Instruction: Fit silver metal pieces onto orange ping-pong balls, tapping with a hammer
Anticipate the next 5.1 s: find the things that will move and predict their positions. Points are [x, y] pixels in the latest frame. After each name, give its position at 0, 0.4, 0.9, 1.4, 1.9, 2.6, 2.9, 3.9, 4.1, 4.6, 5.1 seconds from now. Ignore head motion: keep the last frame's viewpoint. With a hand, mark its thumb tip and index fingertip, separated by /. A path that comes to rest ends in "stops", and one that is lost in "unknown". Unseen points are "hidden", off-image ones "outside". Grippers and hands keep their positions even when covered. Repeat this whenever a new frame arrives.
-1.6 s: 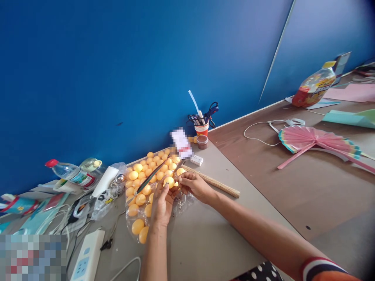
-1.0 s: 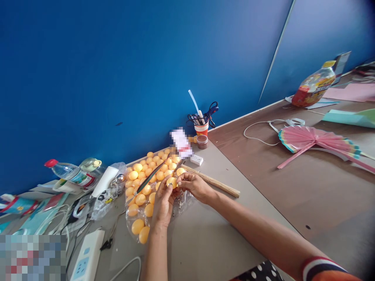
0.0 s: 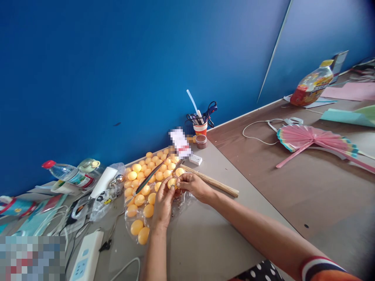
orange ping-pong ball with silver studs: [172, 184] [172, 184] [172, 184] [172, 184] [173, 184] [165, 183] [168, 184] [163, 183] stops
left hand: [174, 184]/[170, 175] [174, 185]/[171, 176] [175, 185]/[171, 177] [176, 185]/[172, 177] [178, 185]/[174, 178] [168, 183]/[163, 174] [172, 184]/[165, 173] [166, 182]/[161, 176] stops
right hand: [173, 185]/[178, 187] [174, 186]/[179, 187] [174, 186]/[179, 187] [175, 186]/[179, 185] [177, 186]/[180, 184] [181, 197]/[178, 199] [182, 198]/[180, 201] [184, 181]/[179, 182] [193, 174]/[191, 169] [196, 169]/[194, 169] [191, 169]/[192, 174]

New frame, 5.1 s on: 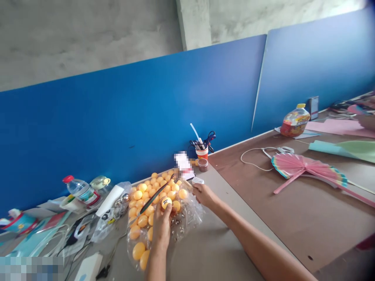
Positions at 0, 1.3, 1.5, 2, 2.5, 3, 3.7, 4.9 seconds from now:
hammer with wooden handle: [202, 197] [186, 210] [186, 209] [187, 205] [188, 207] [194, 197] [200, 198] [203, 204]
right hand: [194, 190]/[195, 196] [184, 209]/[189, 212] [185, 208]/[190, 211] [184, 210]/[191, 212] [183, 209]/[190, 210] [188, 197]/[192, 200] [198, 196]/[194, 194] [201, 188]/[197, 190]

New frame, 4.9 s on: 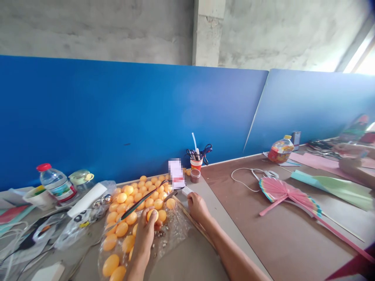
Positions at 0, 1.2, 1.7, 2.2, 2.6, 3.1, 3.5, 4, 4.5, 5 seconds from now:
orange ping-pong ball with silver studs: [152, 216] [162, 213] [164, 213] stops
left hand: [156, 209]/[154, 208] [161, 211]/[161, 203] [164, 213]/[164, 205] [166, 212]/[164, 206] stops
right hand: [191, 200]/[186, 200] [171, 211]/[171, 211] [169, 212]/[172, 214] [168, 213]/[171, 216] [167, 215]/[172, 218] [168, 215]/[171, 216] [168, 214]/[172, 216] [169, 216]/[172, 218] [169, 216]/[172, 217] [169, 213]/[173, 211]

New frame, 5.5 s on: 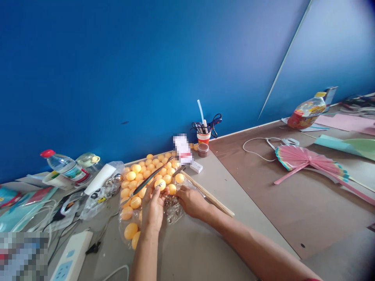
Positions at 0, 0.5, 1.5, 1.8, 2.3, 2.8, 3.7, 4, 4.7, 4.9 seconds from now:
orange ping-pong ball with silver studs: [160, 185] [163, 185] [166, 185] [168, 186] [172, 188] [172, 187] [176, 187] [174, 187] [166, 186] [166, 186]
left hand: [160, 185]/[159, 180] [164, 184]/[162, 180] [169, 187]/[163, 177] [171, 189]/[167, 177] [174, 189]/[171, 180] [175, 190]/[171, 179] [180, 192]/[176, 180] [177, 190]/[172, 179] [169, 186]/[163, 176] [168, 186]/[162, 176]
right hand: [180, 200]/[177, 203] [181, 196]/[179, 199] [177, 195]/[178, 192] [177, 190]/[179, 191] [175, 188]/[178, 190] [176, 189]/[178, 190] [179, 190]/[182, 188] [180, 190]/[181, 188] [181, 192]/[180, 192] [185, 200]/[181, 200]

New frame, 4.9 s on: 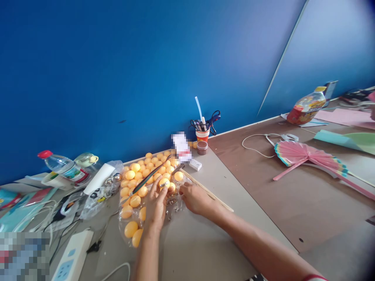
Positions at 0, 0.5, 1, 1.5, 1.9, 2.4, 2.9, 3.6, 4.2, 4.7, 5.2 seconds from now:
orange ping-pong ball with silver studs: [165, 184] [166, 185] [172, 186] [173, 186] [171, 186] [173, 186] [173, 187] [174, 187] [161, 186] stops
left hand: [167, 184]/[161, 174] [169, 185]/[164, 175] [174, 187]/[171, 175] [175, 188]/[172, 176] [174, 188]/[170, 176] [176, 188]/[172, 177] [178, 188]/[174, 177] [179, 189]/[175, 178] [165, 183]/[160, 176] stops
right hand: [185, 198]/[181, 198] [183, 194]/[180, 196] [177, 186]/[179, 181] [176, 186]/[181, 182] [176, 185]/[181, 183] [177, 187]/[183, 184] [180, 189]/[183, 185] [182, 190]/[182, 186] [178, 197]/[177, 199] [180, 196]/[179, 195] [181, 191]/[178, 193]

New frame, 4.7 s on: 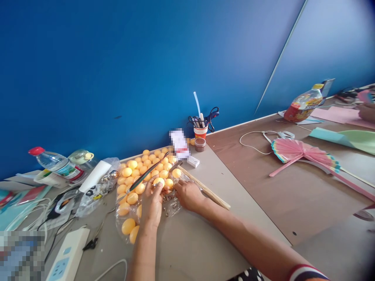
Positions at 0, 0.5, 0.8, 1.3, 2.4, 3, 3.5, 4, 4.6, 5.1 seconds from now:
orange ping-pong ball with silver studs: [159, 183] [159, 184] [161, 183] [168, 183] [169, 183] [169, 183] [170, 183] [163, 183] [162, 184] [159, 183]
hammer with wooden handle: [200, 185] [200, 185] [200, 185] [200, 185] [200, 185] [200, 185] [200, 185] [202, 182] [200, 178] [192, 195]
left hand: [163, 181]/[158, 174] [164, 181]/[158, 173] [165, 183]/[160, 172] [169, 184]/[167, 173] [172, 184]/[168, 176] [172, 183]/[168, 176] [173, 183]/[170, 177] [166, 183]/[161, 173] [166, 182]/[160, 176] [164, 182]/[158, 178]
right hand: [177, 193]/[176, 192] [179, 188]/[176, 190] [174, 185]/[175, 185] [172, 185]/[176, 185] [176, 187]/[177, 187] [175, 187]/[177, 186] [175, 186]/[178, 185] [189, 175]/[187, 175] [192, 175]/[190, 176] [178, 186]/[183, 188]

